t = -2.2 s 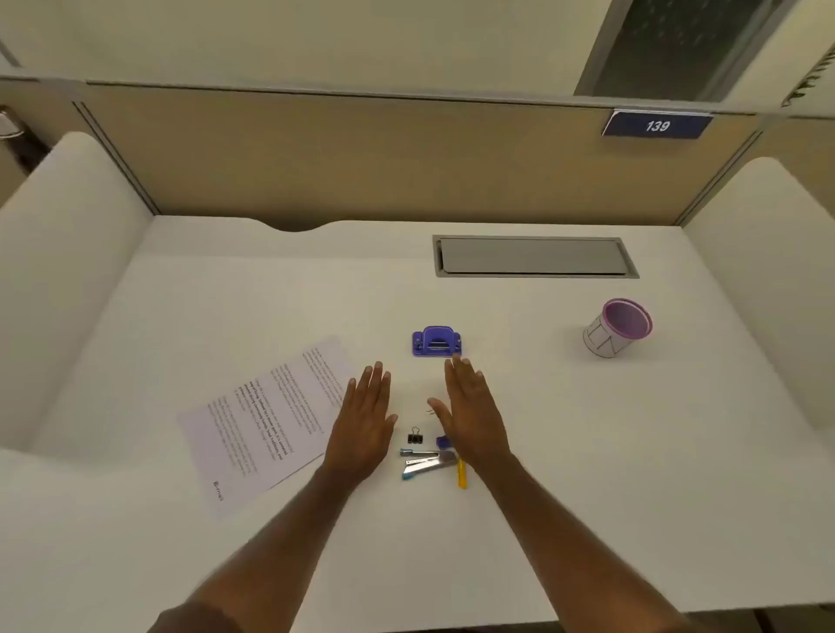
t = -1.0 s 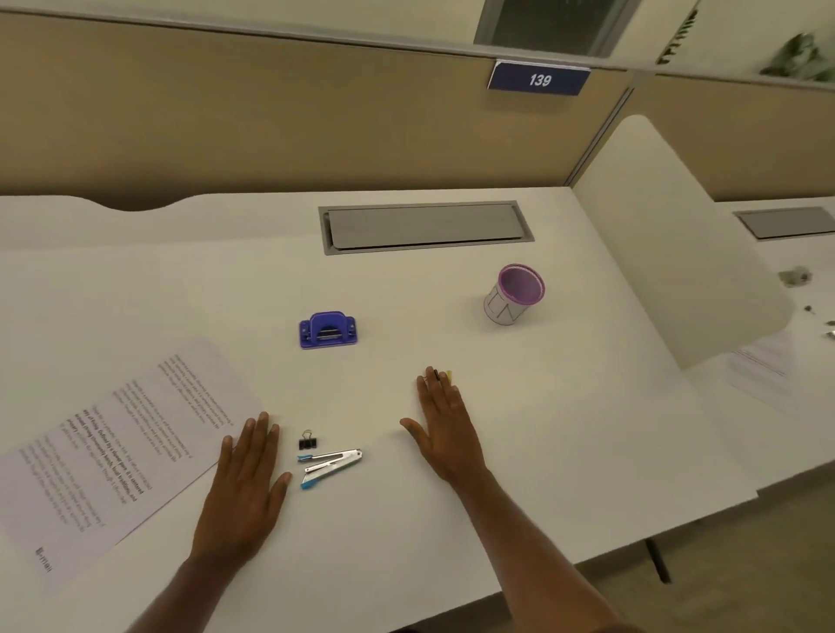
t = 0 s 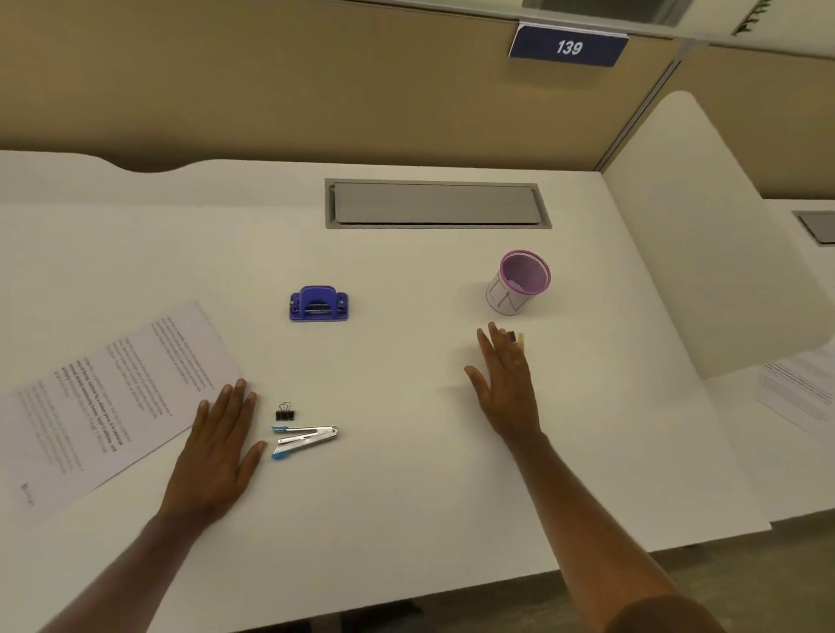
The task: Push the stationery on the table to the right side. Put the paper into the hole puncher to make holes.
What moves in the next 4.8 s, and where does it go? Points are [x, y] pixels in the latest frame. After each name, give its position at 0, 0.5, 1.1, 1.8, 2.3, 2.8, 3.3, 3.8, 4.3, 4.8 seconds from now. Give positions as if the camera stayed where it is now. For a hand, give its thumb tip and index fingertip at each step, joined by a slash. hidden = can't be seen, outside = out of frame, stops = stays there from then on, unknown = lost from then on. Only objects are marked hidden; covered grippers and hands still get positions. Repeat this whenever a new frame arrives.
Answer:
printed paper sheets: [115, 405] [115, 405] [115, 405] [115, 405] [115, 405] [115, 405] [115, 401] [135, 402] stops
silver and blue stapler: [304, 439] [287, 438] [418, 411] [469, 394] [506, 381] stops
yellow paper cutter: [522, 343] [527, 370] stops
black binder clip: [284, 412] [280, 415] hidden hidden [493, 357] stops
left hand: [259, 439]/[248, 395] [257, 441]/[239, 398] [255, 441]/[242, 399] [256, 443]/[242, 399] [252, 438]/[235, 397] [162, 434]/[137, 392] [98, 405]/[88, 371] [112, 411]/[94, 376] stops
right hand: [471, 365]/[485, 332] [269, 438]/[287, 389] [350, 412]/[366, 378] [473, 367]/[499, 340] [395, 365]/[415, 327] [241, 378]/[255, 334] [217, 343]/[244, 320] [218, 328]/[238, 333] [222, 318]/[241, 342] [201, 342]/[232, 318]

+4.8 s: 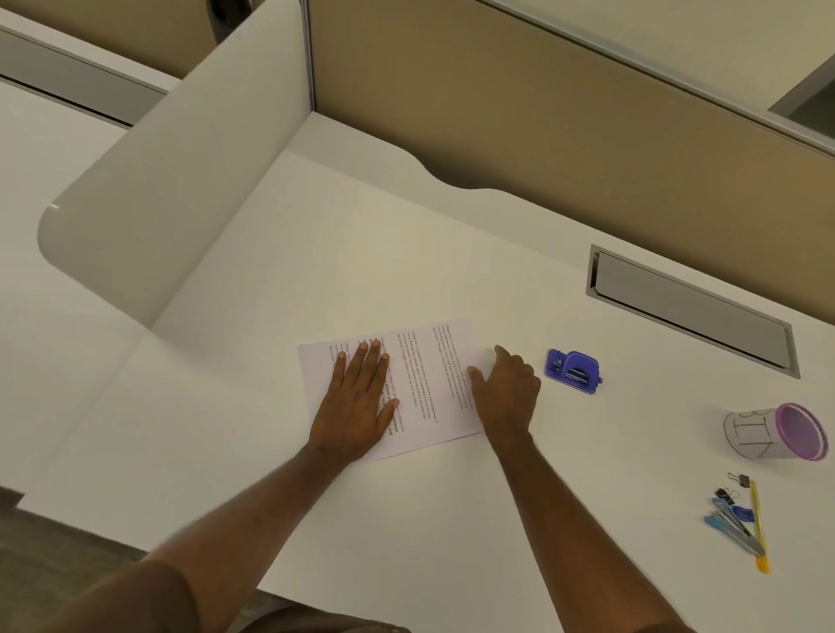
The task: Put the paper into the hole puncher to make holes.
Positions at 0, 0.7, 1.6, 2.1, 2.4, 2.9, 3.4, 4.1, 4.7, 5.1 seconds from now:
printed paper sheets: [394, 389] [399, 388] [408, 391] [466, 436] [512, 446] [547, 448] [549, 440] [552, 434] stops
left hand: [392, 397]/[380, 357] [393, 397]/[380, 356] [394, 400]/[387, 362] [357, 358]/[361, 343] [437, 381]/[440, 391] [479, 392]/[475, 410] [487, 383]/[481, 402] [490, 378]/[490, 396] [493, 381]/[491, 399] [492, 379]/[485, 390]
right hand: [474, 365]/[499, 352] [469, 363]/[480, 368] [484, 400]/[486, 407] [545, 475]/[541, 480] [588, 493]/[584, 497] [624, 497]/[620, 499] [623, 487]/[620, 489] [627, 480]/[626, 481] stops

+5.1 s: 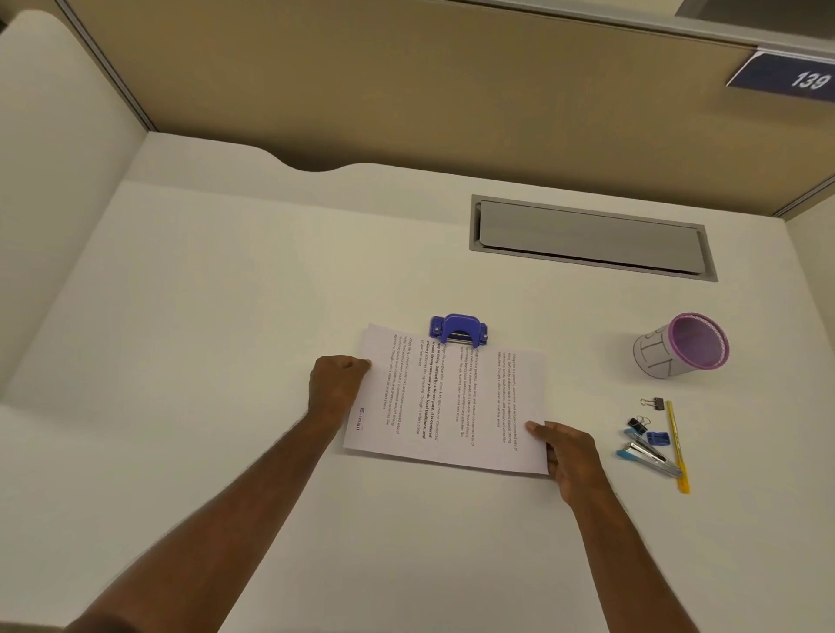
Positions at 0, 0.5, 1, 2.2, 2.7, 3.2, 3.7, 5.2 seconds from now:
left hand: [366, 364]/[351, 379] [367, 358]/[353, 375] [363, 347]/[359, 371] [416, 310]/[423, 318] [490, 283]/[482, 265] [510, 289]/[483, 248] [506, 292]/[481, 250] [381, 360]/[364, 322]
right hand: [525, 427]/[526, 428] [524, 422]/[527, 425] [532, 414]/[534, 420] [477, 373]/[512, 337] [474, 374]/[507, 339] [475, 374]/[507, 341] [474, 375]/[507, 341] [491, 368]/[522, 332]

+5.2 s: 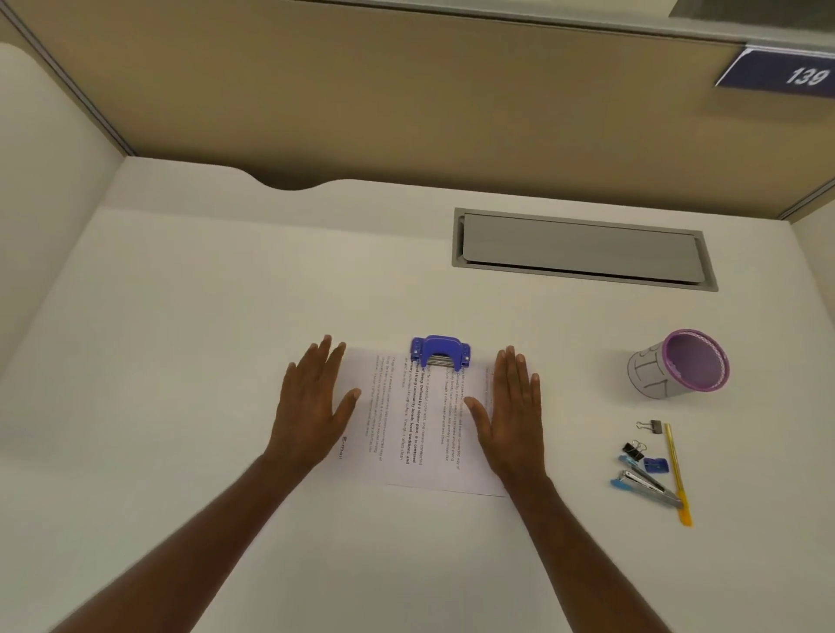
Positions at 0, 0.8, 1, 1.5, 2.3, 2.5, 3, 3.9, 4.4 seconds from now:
blue hole puncher: [440, 351] [440, 351] [440, 351] [440, 351] [440, 351] [440, 351] [440, 351] [455, 367] [464, 376]
left hand: [355, 388]/[338, 347] [382, 445]/[369, 398] [382, 445]/[369, 397] [381, 445]/[369, 397] [371, 445]/[364, 408] [372, 441]/[364, 406] [392, 417]/[384, 383] [498, 339]/[493, 300] [491, 331]/[483, 298]
right hand: [472, 393]/[505, 354] [531, 430]/[551, 418] [542, 427]/[537, 431] [519, 433]/[524, 452] [515, 455]/[519, 464] [516, 454]/[520, 463] [519, 449]/[523, 463] [516, 440]/[518, 465] [516, 442]/[518, 466]

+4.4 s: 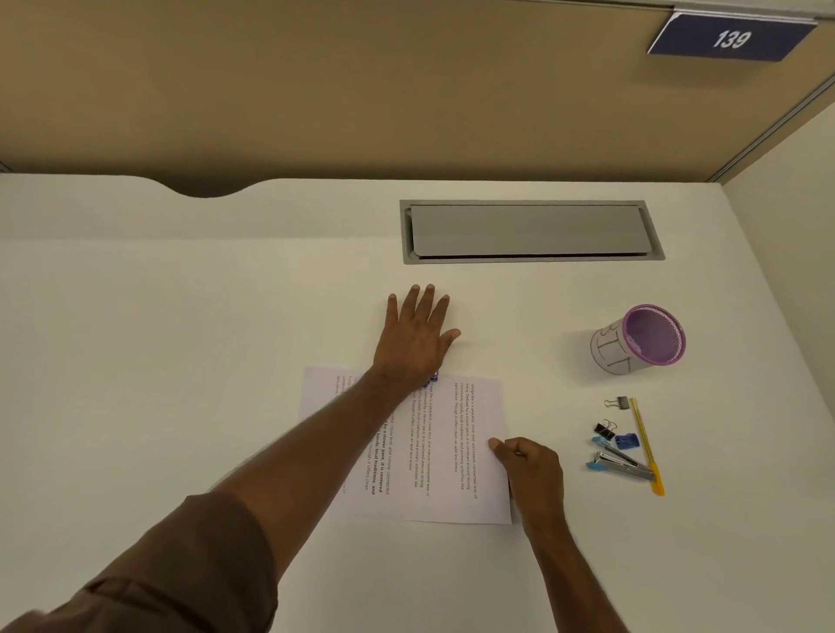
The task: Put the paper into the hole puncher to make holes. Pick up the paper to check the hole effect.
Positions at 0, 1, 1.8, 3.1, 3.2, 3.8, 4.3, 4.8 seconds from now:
printed paper sheets: [401, 445] [410, 470] [408, 478] [407, 428] [406, 431] [412, 477] [414, 474] [416, 470]
blue hole puncher: [431, 378] [402, 367] stops
left hand: [453, 329]/[441, 295] [416, 297]/[402, 275] [367, 370]/[371, 353] [339, 407]/[340, 409] [335, 420]/[336, 416] [351, 461]/[343, 455] [357, 465]/[345, 442] [361, 462]/[351, 442]
right hand: [491, 440]/[496, 465] [498, 458]/[496, 467] [500, 470]/[497, 479] [480, 441]/[477, 444] [483, 446]/[479, 453] [469, 483]/[471, 480] [461, 477]/[461, 481] [460, 470]/[462, 471]

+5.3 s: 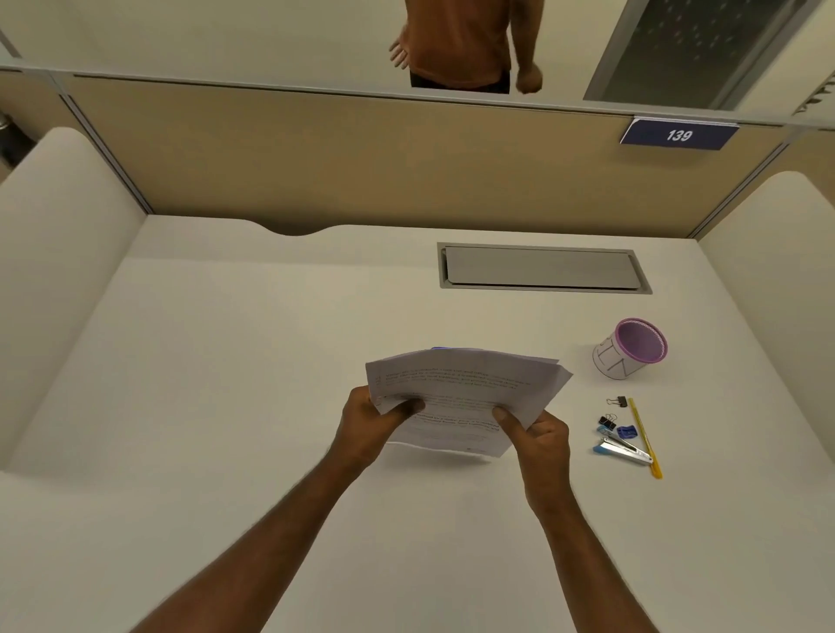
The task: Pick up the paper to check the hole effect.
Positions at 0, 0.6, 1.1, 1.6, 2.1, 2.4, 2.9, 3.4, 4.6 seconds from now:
printed paper sheets: [461, 398] [462, 398] [465, 379] [415, 424] [357, 535] [321, 541] [233, 465] [223, 444] [215, 445]
left hand: [419, 397]/[413, 372] [417, 397]/[415, 375] [419, 383]/[415, 367] [387, 398]/[390, 394] [332, 508]/[338, 505] [291, 533]/[297, 528] [209, 445]/[205, 446] [175, 423]/[155, 451] [159, 423]/[167, 421]
right hand: [497, 407]/[498, 395] [488, 406]/[494, 394] [491, 395]/[497, 383] [445, 405]/[447, 396] [389, 521]/[387, 505] [352, 543]/[352, 529] [260, 457]/[262, 446] [251, 434]/[256, 424] [302, 443]/[304, 462]

